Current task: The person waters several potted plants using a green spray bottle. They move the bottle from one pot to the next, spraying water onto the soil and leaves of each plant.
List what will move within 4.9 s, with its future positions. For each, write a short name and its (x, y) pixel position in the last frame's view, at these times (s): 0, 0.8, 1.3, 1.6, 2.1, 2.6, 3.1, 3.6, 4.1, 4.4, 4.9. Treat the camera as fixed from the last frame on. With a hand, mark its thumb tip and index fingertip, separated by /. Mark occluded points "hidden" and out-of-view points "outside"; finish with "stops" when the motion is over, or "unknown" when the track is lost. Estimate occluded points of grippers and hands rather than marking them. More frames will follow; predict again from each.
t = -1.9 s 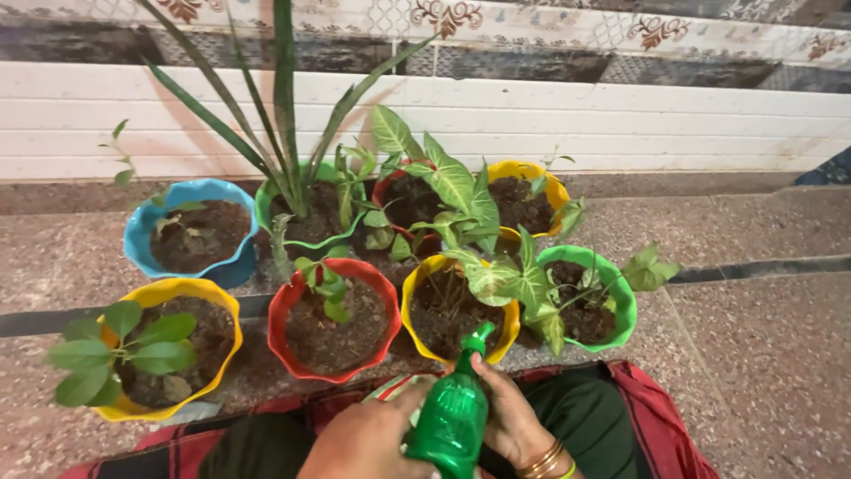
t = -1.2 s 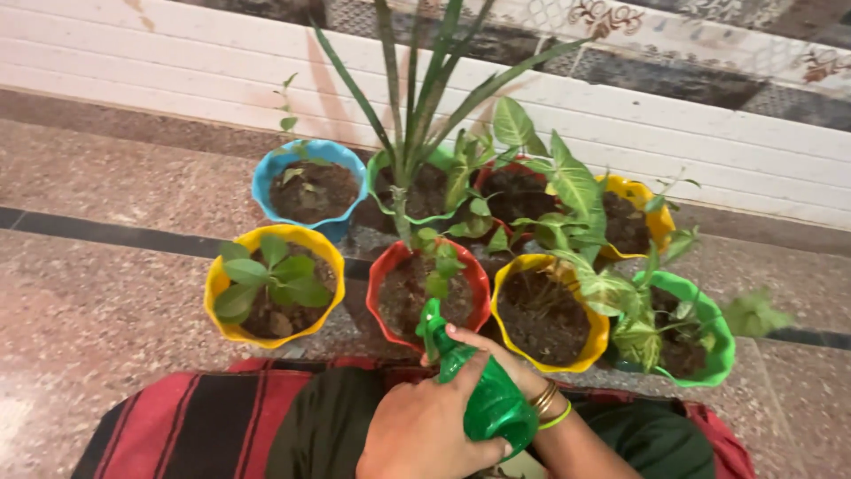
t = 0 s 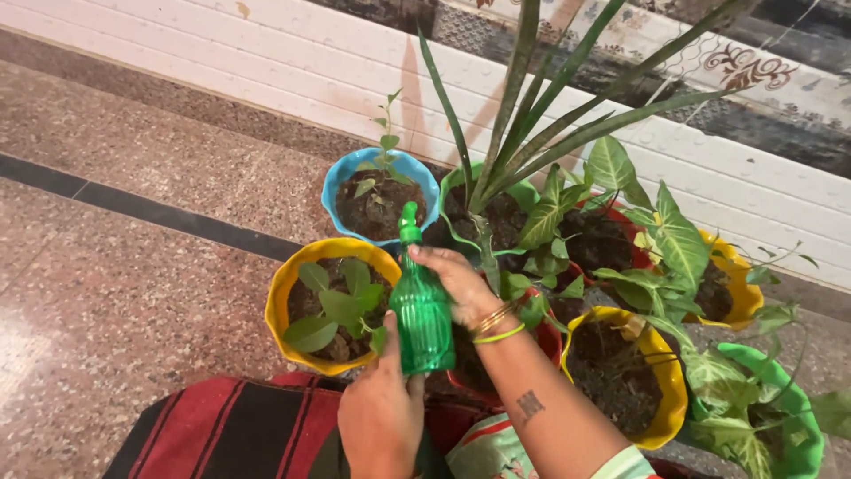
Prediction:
green spray bottle: (420, 303) (632, 357) (550, 299) (567, 321) (597, 352) (675, 467) outside (776, 478) (793, 389) (804, 437) outside
left hand: (422, 376)/(385, 309) (623, 458)/(580, 327) (559, 362)/(528, 307) (565, 388)/(550, 309) (561, 419)/(573, 334) outside/(652, 432) outside outside/(737, 456) (825, 458)/(778, 371) outside/(777, 403) outside/(637, 467)
right hand: (413, 250)/(408, 259) (627, 288)/(615, 262) (531, 253)/(530, 264) (562, 267)/(543, 270) (616, 297)/(612, 303) (734, 430)/(734, 395) outside/(766, 478) (810, 424)/(793, 412) (787, 327)/(759, 340) (836, 384)/(805, 367) (678, 472)/(636, 442)

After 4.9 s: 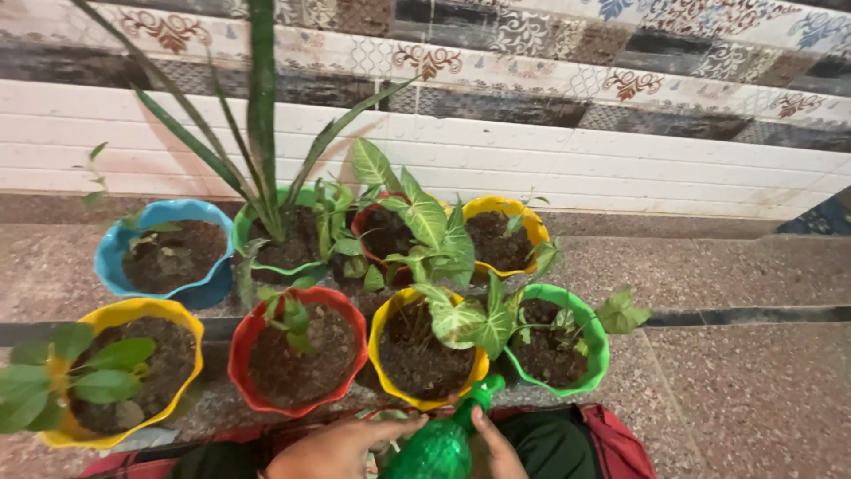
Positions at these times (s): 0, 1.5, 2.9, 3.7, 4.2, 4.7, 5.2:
green spray bottle: (440, 446) (352, 381) (357, 442) (224, 426) (200, 352) (182, 342) (222, 298)
left hand: outside/(420, 422) (320, 461)/(313, 388) outside/(315, 396) outside/(170, 411) (209, 418)/(152, 365) (182, 400)/(130, 359) (247, 385)/(168, 334)
right hand: (478, 409)/(452, 397) (363, 323)/(355, 319) (368, 375)/(339, 392) (192, 370)/(175, 409) (174, 301)/(173, 320) (162, 295)/(172, 311) (182, 231)/(185, 226)

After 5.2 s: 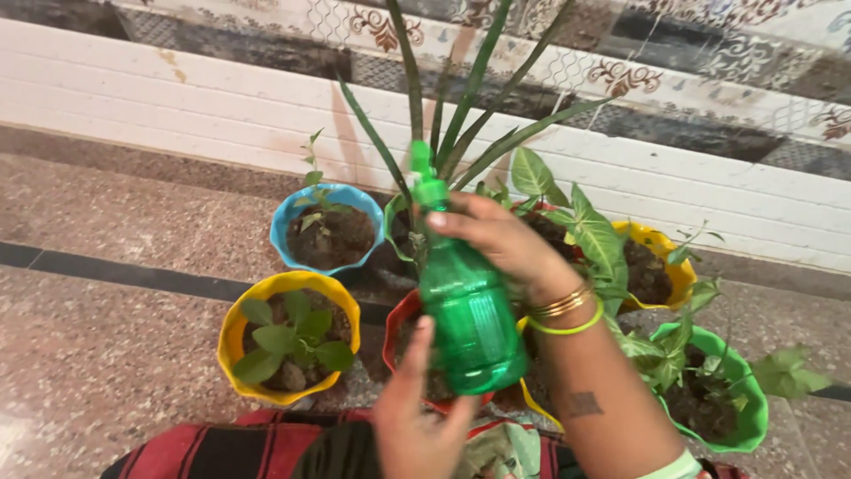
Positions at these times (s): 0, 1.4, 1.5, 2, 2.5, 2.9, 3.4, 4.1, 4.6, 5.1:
green spray bottle: (463, 293) (533, 397) (533, 402) (548, 444) outside outside (757, 453) (757, 361) (570, 315) (523, 403)
left hand: (476, 382)/(424, 319) outside/(516, 362) outside/(514, 369) outside/(544, 405) outside/(585, 438) outside/(713, 455) outside/(735, 420) (747, 444)/(748, 374) (553, 384)/(535, 330) (489, 451)/(500, 378)
right hand: (440, 223)/(421, 217) (506, 338)/(486, 350) (505, 340)/(488, 355) (556, 376)/(547, 384) (607, 404)/(583, 396) (749, 425)/(709, 425) (760, 387)/(727, 382) (753, 291)/(708, 289) (566, 252)/(568, 272) (555, 353)/(535, 364)

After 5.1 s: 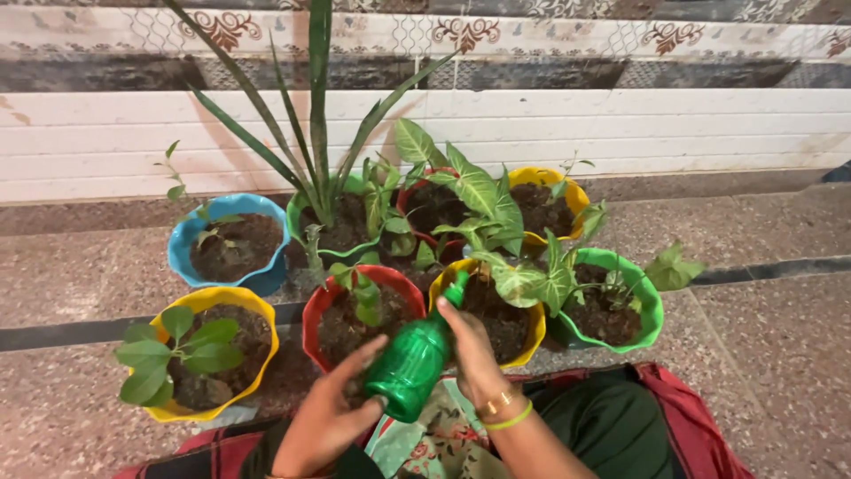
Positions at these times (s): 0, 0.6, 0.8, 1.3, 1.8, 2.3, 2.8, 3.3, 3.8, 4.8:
green spray bottle: (415, 357) (417, 389) (416, 394) (306, 270) (270, 282) (234, 289) (299, 371) (442, 384) (489, 384) (600, 402)
left hand: (381, 407)/(383, 339) (415, 470)/(412, 360) (418, 478)/(422, 365) (306, 346)/(262, 314) (274, 352)/(225, 327) (267, 353)/(203, 340) (367, 405)/(291, 367) (492, 471)/(464, 391) (529, 476)/(515, 391) (570, 472)/(603, 421)
right hand: (441, 303)/(430, 319) (405, 323)/(387, 337) (405, 326)/(390, 344) (294, 201)/(297, 223) (243, 217)/(251, 228) (177, 241)/(190, 269) (227, 347)/(250, 370) (379, 305)/(354, 319) (457, 307)/(423, 324) (629, 336)/(585, 321)

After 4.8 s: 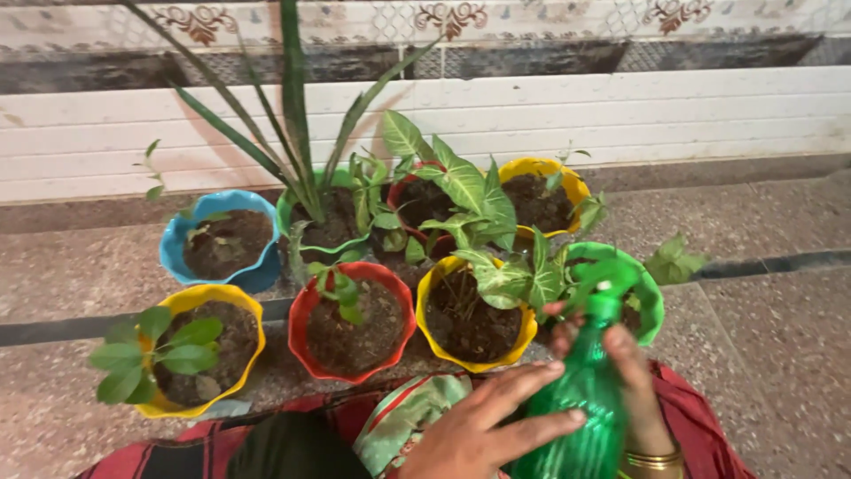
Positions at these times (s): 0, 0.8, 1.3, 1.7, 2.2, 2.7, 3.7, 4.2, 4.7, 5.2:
green spray bottle: (580, 399) (618, 260) (598, 217) (480, 202) (379, 217) (252, 264) (234, 347) (416, 395) (474, 406) (497, 399)
left hand: (543, 470)/(578, 420) (619, 317)/(598, 262) (607, 259)/(597, 214) (485, 244)/(463, 203) (389, 281)/(357, 238) (247, 324)/(200, 297) (293, 374)/(225, 367) (475, 467)/(451, 420) (455, 424)/(469, 437) (470, 421)/(475, 418)
right hand: (615, 332)/(572, 316) (625, 204)/(596, 217) (588, 165)/(564, 172) (455, 145)/(447, 163) (349, 155)/(348, 187) (232, 204)/(242, 226) (161, 327)/(193, 345) (369, 328)/(358, 346) (462, 330)/(445, 317) (496, 329)/(483, 315)

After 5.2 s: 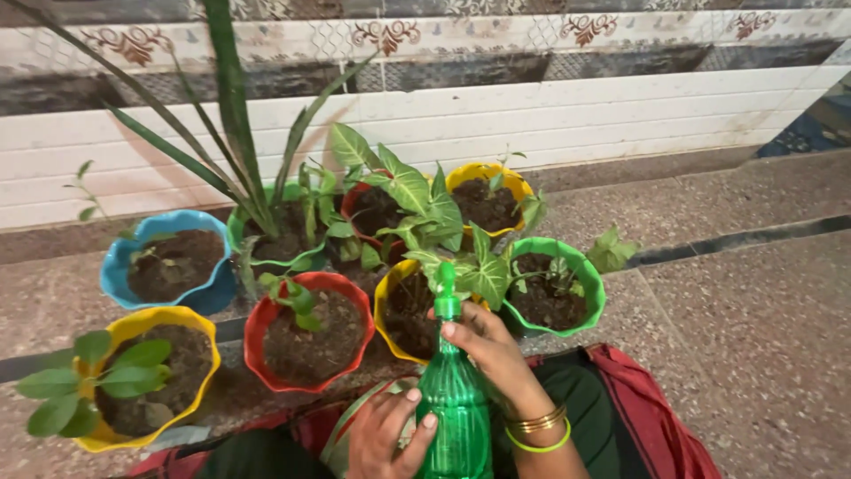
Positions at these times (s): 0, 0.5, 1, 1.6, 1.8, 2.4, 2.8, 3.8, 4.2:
green spray bottle: (452, 397) (564, 365) (551, 233) (498, 217) (448, 214) (324, 353) (372, 406) (233, 436) (160, 436)
left hand: (428, 422)/(431, 417) (560, 431)/(556, 365) (547, 298)/(538, 247) (510, 274)/(487, 229) (462, 261)/(430, 220) (298, 424)/(270, 346) (334, 478)/(337, 379) outside/(171, 423) outside/(134, 415)
right hand: (446, 329)/(435, 317) (573, 303)/(548, 316) (548, 178)/(529, 190) (483, 162)/(469, 181) (423, 163)/(421, 183) (338, 287)/(345, 277) (392, 342)/(392, 355) (201, 366)/(194, 389) (92, 381)/(101, 405)

